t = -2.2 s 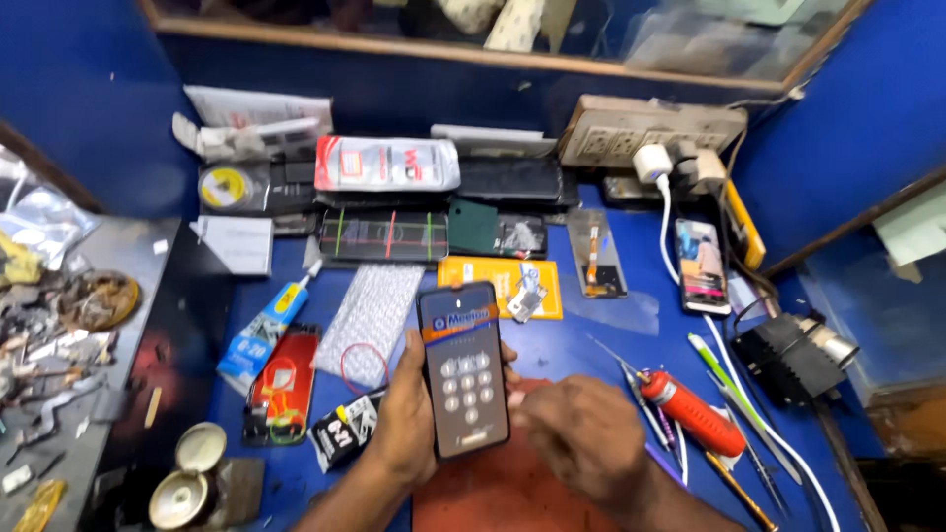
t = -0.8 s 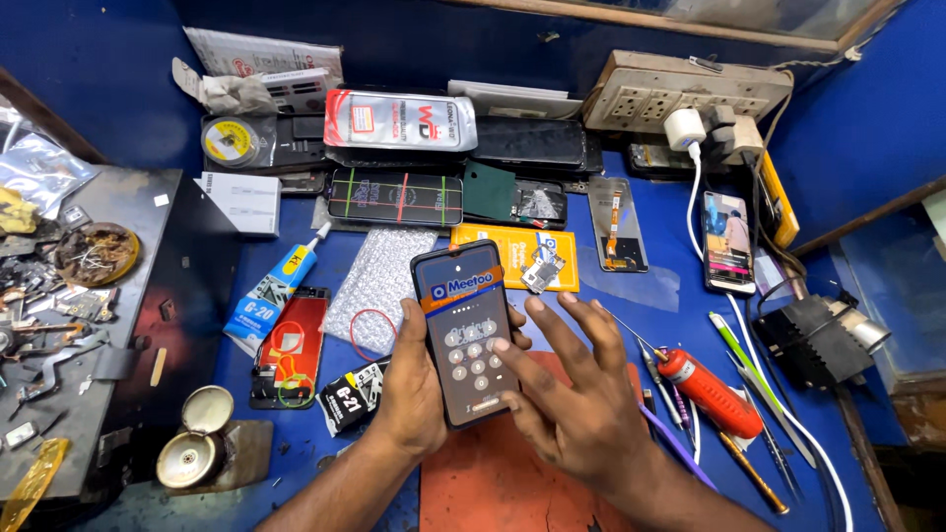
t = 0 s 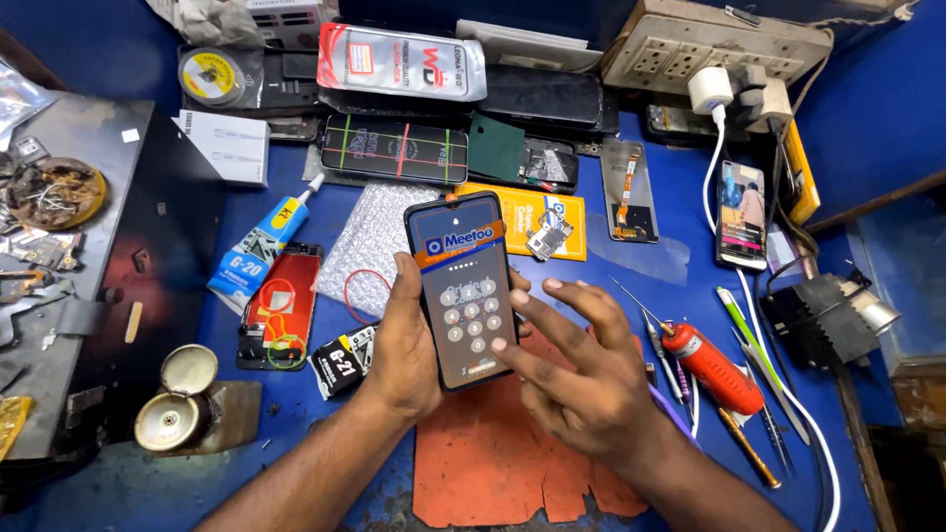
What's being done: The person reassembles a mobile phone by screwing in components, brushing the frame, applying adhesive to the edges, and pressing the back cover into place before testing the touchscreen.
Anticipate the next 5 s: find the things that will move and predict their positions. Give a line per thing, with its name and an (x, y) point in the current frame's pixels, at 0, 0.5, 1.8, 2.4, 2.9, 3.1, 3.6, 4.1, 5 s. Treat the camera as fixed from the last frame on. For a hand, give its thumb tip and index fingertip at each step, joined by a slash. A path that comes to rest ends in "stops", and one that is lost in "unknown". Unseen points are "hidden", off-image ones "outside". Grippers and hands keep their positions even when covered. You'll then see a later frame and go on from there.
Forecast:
black smartphone: (466, 291) (462, 293) (485, 308) (484, 307) (474, 301) (475, 298) (470, 293) (470, 293) (510, 333)
phone display panel with yellow backing: (466, 291) (462, 293) (485, 308) (484, 307) (474, 301) (475, 298) (470, 293) (470, 293) (510, 333)
left hand: (391, 255)/(503, 268) (390, 257)/(501, 268) (419, 275)/(517, 279) (416, 273)/(512, 278) (406, 263)/(505, 258) (405, 258)/(505, 253) (400, 256)/(501, 245) (401, 257)/(500, 246) (457, 292)/(536, 301)
right hand: (533, 367)/(505, 347) (529, 367)/(499, 345) (516, 359)/(507, 311) (517, 365)/(500, 326) (560, 344)/(537, 320) (561, 340)/(538, 316) (555, 340)/(537, 317) (546, 345)/(531, 317) (525, 355)/(537, 286)

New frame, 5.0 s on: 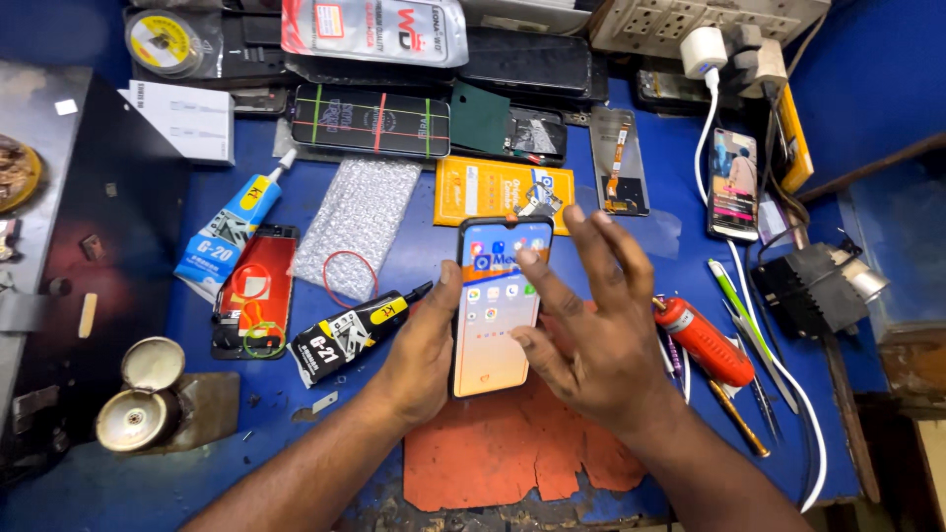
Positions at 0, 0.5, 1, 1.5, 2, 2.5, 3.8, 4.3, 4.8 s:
black smartphone: (498, 306) (464, 276) (466, 278) (459, 278) (477, 288) (479, 290) (414, 249) (424, 250) (409, 245)
phone display panel with yellow backing: (498, 306) (464, 276) (466, 278) (459, 278) (477, 288) (479, 290) (414, 249) (424, 250) (409, 245)
left hand: (442, 264)/(525, 271) (387, 234)/(494, 230) (395, 237)/(498, 238) (387, 240)/(490, 231) (415, 253)/(502, 257) (414, 253)/(504, 253) (329, 226)/(454, 212) (333, 228)/(454, 208) (314, 223)/(448, 204)
right hand: (513, 328)/(526, 255) (510, 353)/(500, 308) (513, 336)/(507, 288) (501, 344)/(496, 282) (491, 343)/(492, 271) (486, 352)/(483, 280) (464, 388)/(440, 349) (466, 377)/(447, 336) (498, 343)/(485, 306)

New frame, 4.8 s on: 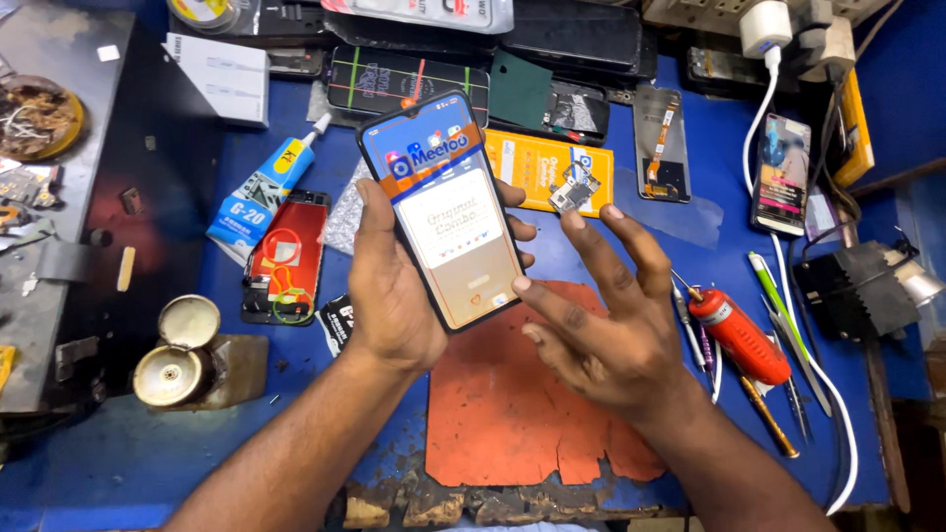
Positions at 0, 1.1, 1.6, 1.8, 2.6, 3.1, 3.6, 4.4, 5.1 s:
black smartphone: (448, 213) (546, 298) (533, 282) (522, 272) (510, 263) (502, 255) stops
phone display panel with yellow backing: (448, 213) (546, 298) (533, 282) (522, 272) (510, 263) (502, 255) stops
left hand: (354, 183)/(490, 173) (494, 261)/(576, 265) (467, 241)/(560, 257) (457, 231)/(557, 250) (438, 219)/(547, 226) (429, 213)/(537, 212) (424, 212)/(533, 208) (433, 219)/(539, 222) (433, 219)/(526, 216)
right hand: (529, 322)/(521, 283) (521, 320)/(533, 246) (546, 302)/(557, 243) (564, 306)/(554, 267) (573, 304)/(549, 283) (572, 304)/(549, 281) (576, 307)/(545, 283) (559, 318)/(530, 294) (543, 327)/(514, 293)

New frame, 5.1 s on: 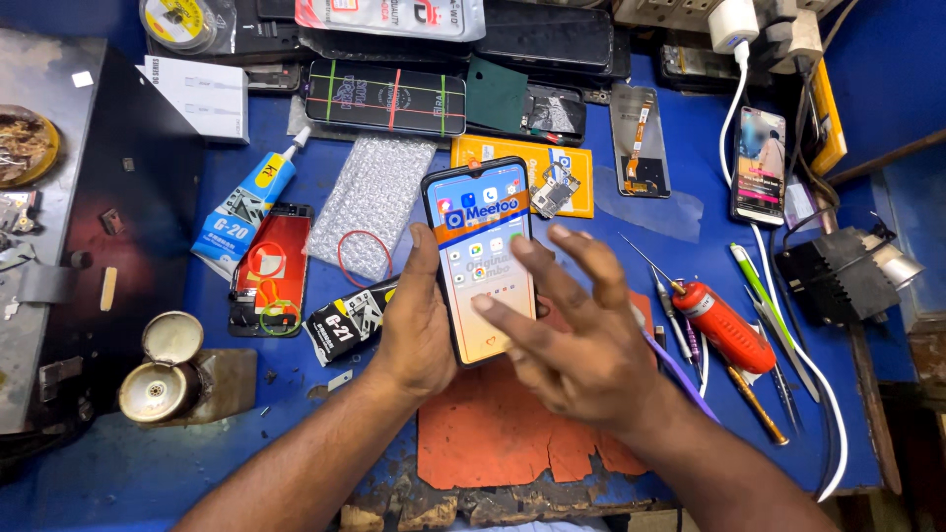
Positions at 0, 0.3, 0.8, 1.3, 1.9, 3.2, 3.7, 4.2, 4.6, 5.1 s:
black smartphone: (482, 262) (482, 262) (479, 263) (470, 261) (506, 280) (523, 401) (507, 417) (490, 421) stops
phone display panel with yellow backing: (482, 262) (482, 262) (479, 263) (470, 261) (508, 289) (714, 400) (660, 398) (650, 408) stops
black G-21 glue tube: (350, 321) (350, 321) (350, 321) (350, 321) (350, 321) (350, 321) (350, 321) (401, 303) (454, 360) (503, 448)
left hand: (410, 227)/(504, 219) (411, 229)/(506, 219) (404, 228)/(509, 220) (392, 226)/(504, 215) (502, 281)/(547, 248) (538, 462)/(483, 328) (437, 416)/(422, 359) (368, 322)/(381, 248) (449, 467)/(456, 442) outside/(436, 474)
right hand: (526, 329)/(493, 297) (527, 323)/(498, 284) (541, 308)/(515, 277) (720, 271)/(709, 246) (587, 371)/(584, 282) (705, 434)/(693, 331) (731, 416)/(760, 361) (744, 395)/(757, 388) (615, 425)/(581, 403) (535, 451)/(515, 399)

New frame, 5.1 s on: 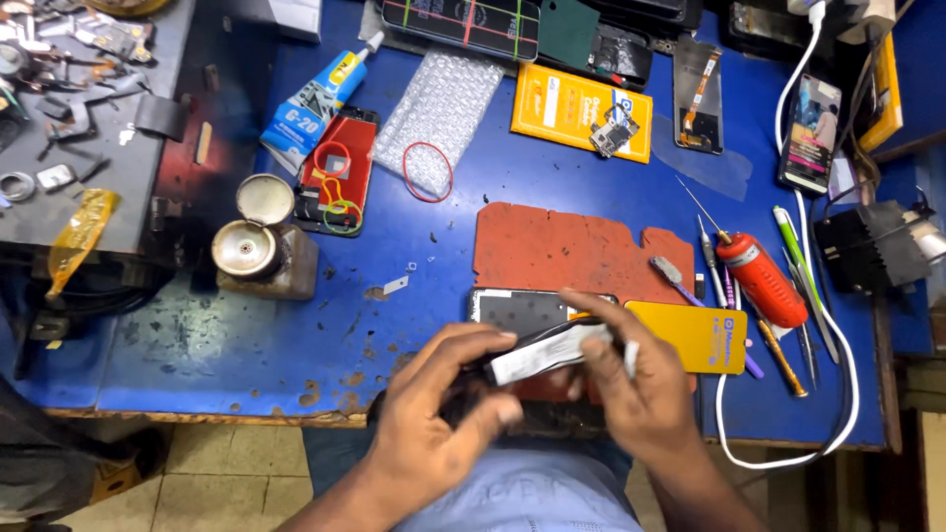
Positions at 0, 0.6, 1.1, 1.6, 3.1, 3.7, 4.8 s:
black G-21 glue tube: (550, 353) (555, 375) (600, 329) (550, 318) (544, 318) (581, 313) (564, 320)
left hand: (511, 405)/(508, 348) (489, 402)/(480, 369) (428, 350)/(419, 362) (512, 397)/(491, 380) stops
right hand: (588, 351)/(563, 312) (573, 373)/(559, 352) (594, 344)/(585, 315) (551, 337)/(553, 303) (560, 340)/(557, 303) (593, 336)/(596, 301) (579, 346)/(577, 307)

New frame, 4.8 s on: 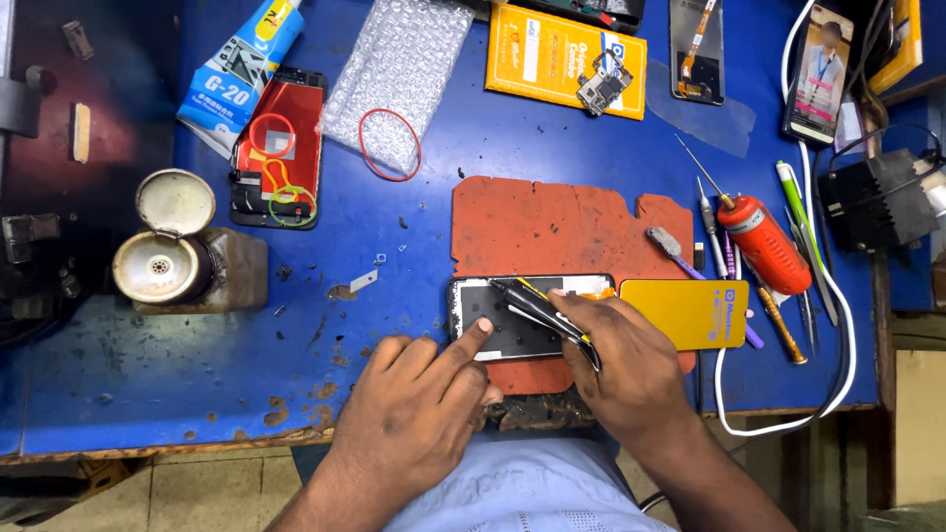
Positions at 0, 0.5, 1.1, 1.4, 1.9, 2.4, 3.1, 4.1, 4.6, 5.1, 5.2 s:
black G-21 glue tube: (547, 313) (548, 313) (565, 311) (585, 308) (578, 310) (583, 310) (588, 310) (626, 310) (650, 310) (664, 313) (665, 314)
right hand: (564, 337)/(561, 297) (565, 338)/(563, 297) (590, 338)/(585, 296) (608, 333)/(604, 293) (598, 337)/(597, 295) (602, 335)/(601, 294) (607, 336)/(606, 295) (639, 339)/(647, 298) (664, 338)/(671, 298) (679, 341)/(687, 302) (679, 345)/(690, 307)

